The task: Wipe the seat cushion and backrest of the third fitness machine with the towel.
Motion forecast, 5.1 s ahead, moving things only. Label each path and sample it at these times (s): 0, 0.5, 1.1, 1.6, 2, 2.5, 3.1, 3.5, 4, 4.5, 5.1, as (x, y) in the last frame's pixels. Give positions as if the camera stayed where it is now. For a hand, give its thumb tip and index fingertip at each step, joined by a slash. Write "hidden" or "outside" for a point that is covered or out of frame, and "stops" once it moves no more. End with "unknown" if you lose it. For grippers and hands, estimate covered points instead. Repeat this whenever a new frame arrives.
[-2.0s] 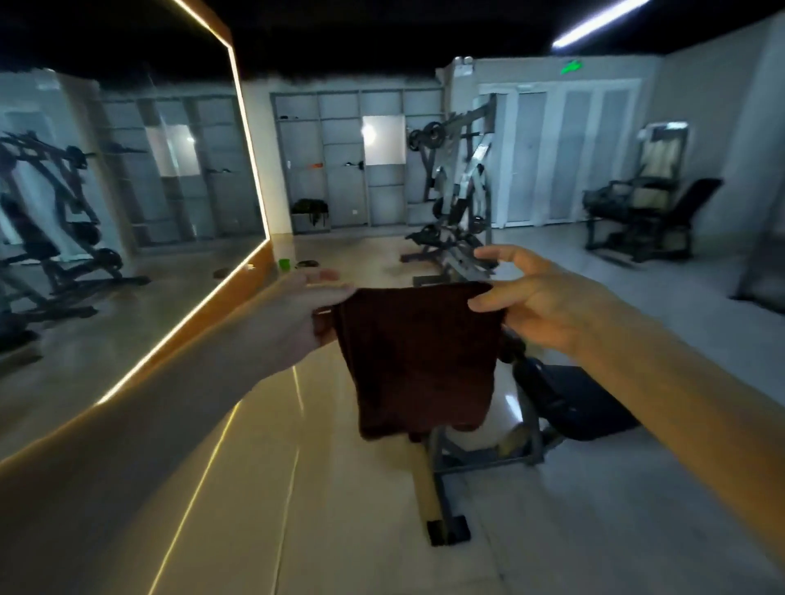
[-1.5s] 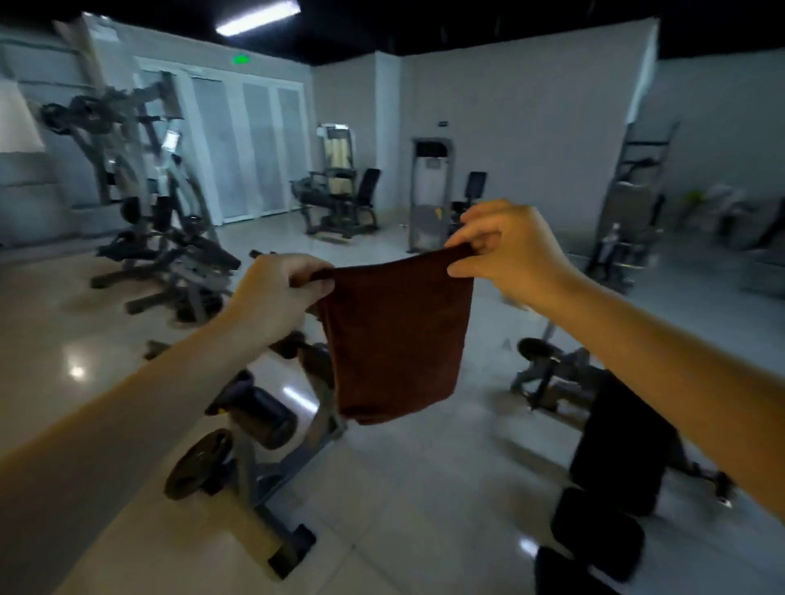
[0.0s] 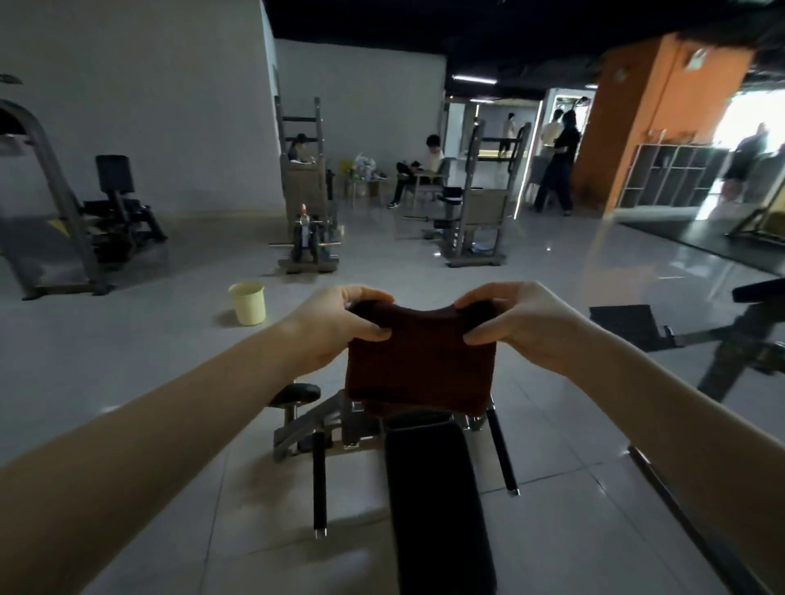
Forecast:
dark brown towel: (421, 359) (348, 298) (331, 385) (362, 379) (373, 379) (375, 382) (373, 374) (379, 401) (373, 367) (377, 383) (378, 403)
left hand: (385, 340)/(397, 305) (333, 265)/(343, 277) (325, 378)/(336, 370) (377, 383)/(366, 367) (387, 374)/(367, 365) (381, 381)/(367, 368) (380, 370)/(367, 359) (388, 401)/(372, 384) (379, 364)/(368, 351) (383, 379)/(367, 366) (389, 404)/(373, 382)
right hand: (469, 348)/(455, 313) (382, 267)/(378, 275) (372, 369)/(381, 362) (388, 369)/(396, 353) stops

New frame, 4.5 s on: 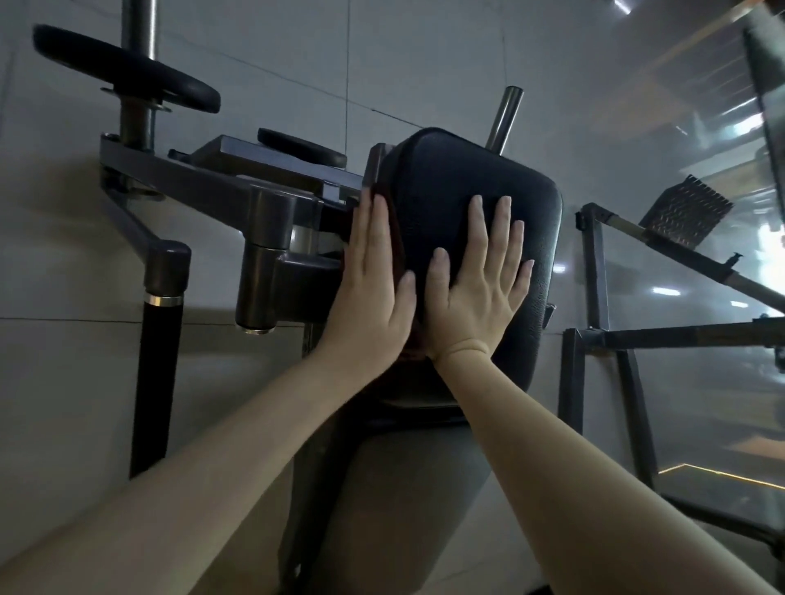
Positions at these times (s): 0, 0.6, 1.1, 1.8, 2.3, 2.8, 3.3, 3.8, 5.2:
dark brown towel: (386, 267) (370, 338) (327, 467) (323, 497) (323, 497) (326, 507) (296, 580) (334, 494) (330, 530)
left hand: (410, 266)/(374, 191) (396, 350)/(377, 275) (356, 484)/(333, 445) (350, 515)/(327, 457) (344, 509)/(327, 467) (343, 528)/(328, 470) outside/(318, 566) (354, 501)/(327, 456) (346, 531)/(333, 516)
right hand: (444, 248)/(483, 196) (444, 246)/(481, 191) (416, 334)/(452, 284) (347, 543)/(376, 510) (350, 543)/(379, 516) (344, 559)/(376, 517) (343, 580)/(378, 533) (346, 572)/(380, 523) (344, 574)/(376, 533)

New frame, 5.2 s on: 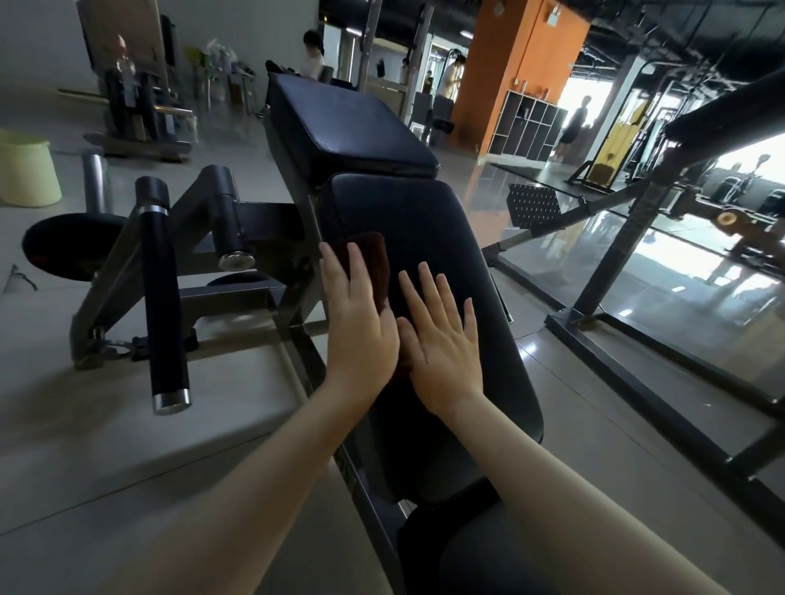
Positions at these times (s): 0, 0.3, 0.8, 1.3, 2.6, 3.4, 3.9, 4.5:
dark brown towel: (365, 294) (346, 228) (361, 316) (367, 306) (366, 330) (350, 266) (377, 361) (372, 342)
left hand: (383, 295)/(346, 238) (356, 199)/(310, 161) (378, 312)/(333, 260) (383, 276)/(328, 236) (388, 302)/(335, 258) (357, 234)/(316, 200) (393, 334)/(345, 286) (387, 318)/(345, 272)
right hand: (403, 319)/(404, 271) (403, 318)/(402, 271) (400, 318)/(406, 272) (421, 389)/(419, 334) stops

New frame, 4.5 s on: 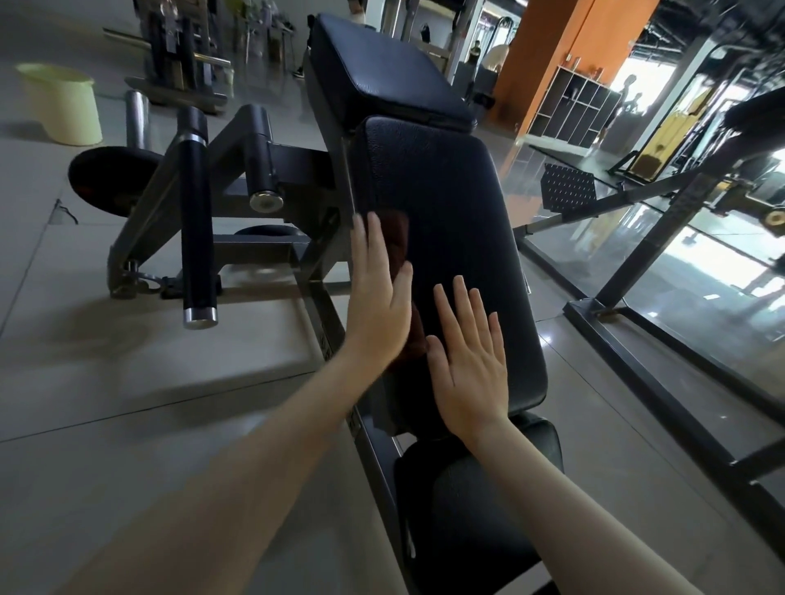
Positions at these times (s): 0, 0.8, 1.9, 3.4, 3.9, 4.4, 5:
dark brown towel: (389, 282) (383, 241) (383, 243) (412, 537) (402, 570) (405, 577) (408, 536)
left hand: (406, 261)/(369, 212) (393, 216)/(360, 166) (392, 213)/(356, 168) (434, 537)/(401, 467) (424, 579)/(398, 514) (421, 581)/(399, 514) (422, 535)/(400, 476)
right hand: (432, 334)/(439, 284) (434, 337)/(437, 285) (436, 337)/(439, 286) (480, 460)/(512, 421) (476, 465)/(508, 424) (479, 478)/(510, 445) (477, 480)/(509, 448)

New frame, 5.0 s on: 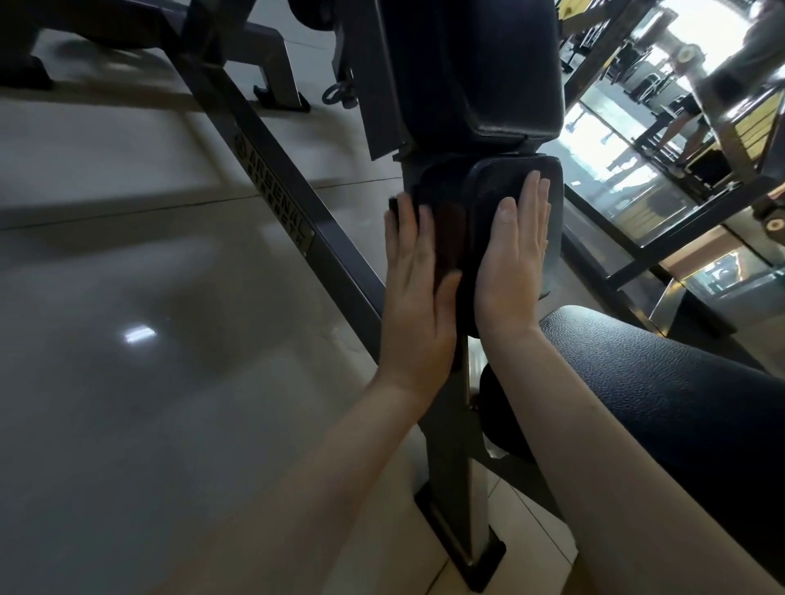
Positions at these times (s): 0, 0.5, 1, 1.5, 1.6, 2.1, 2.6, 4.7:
dark brown towel: (432, 270) (431, 234) (445, 223) (463, 266) (505, 234) outside (770, 472) (588, 481)
left hand: (453, 261)/(415, 210) (443, 225)/(411, 174) (466, 213)/(441, 155) (482, 267)/(458, 196) (531, 239)/(502, 157) (662, 382)/(660, 313) (596, 382)/(639, 353) (590, 368)/(624, 344)
right hand: (510, 201)/(538, 171) (506, 202)/(536, 170) (514, 203)/(537, 175) (514, 183)/(497, 176) (550, 177)/(501, 191) outside (720, 506)/(621, 409) (580, 517)/(524, 470)

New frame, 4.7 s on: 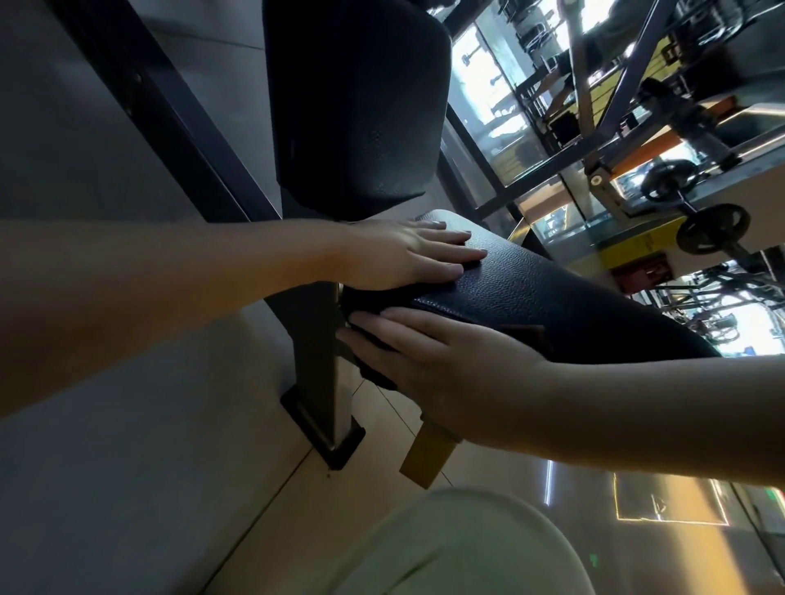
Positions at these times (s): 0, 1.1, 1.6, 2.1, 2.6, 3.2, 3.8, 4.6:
dark brown towel: (435, 356) (508, 372) (517, 371) (575, 418) (580, 432) (599, 434) (645, 456) (660, 431)
left hand: (451, 260)/(481, 241) (460, 262)/(486, 241) (493, 283)/(497, 262) (582, 321)/(572, 277) (603, 320)/(561, 271) (586, 320)/(556, 270) (578, 319)/(558, 269) (566, 309)/(551, 265)
right hand: (424, 384)/(382, 354) (502, 386)/(442, 361) (496, 383)/(444, 364) (562, 446)/(487, 431) (570, 444)/(507, 413) (582, 448)/(520, 417) (668, 459)/(581, 428) (663, 447)/(614, 400)

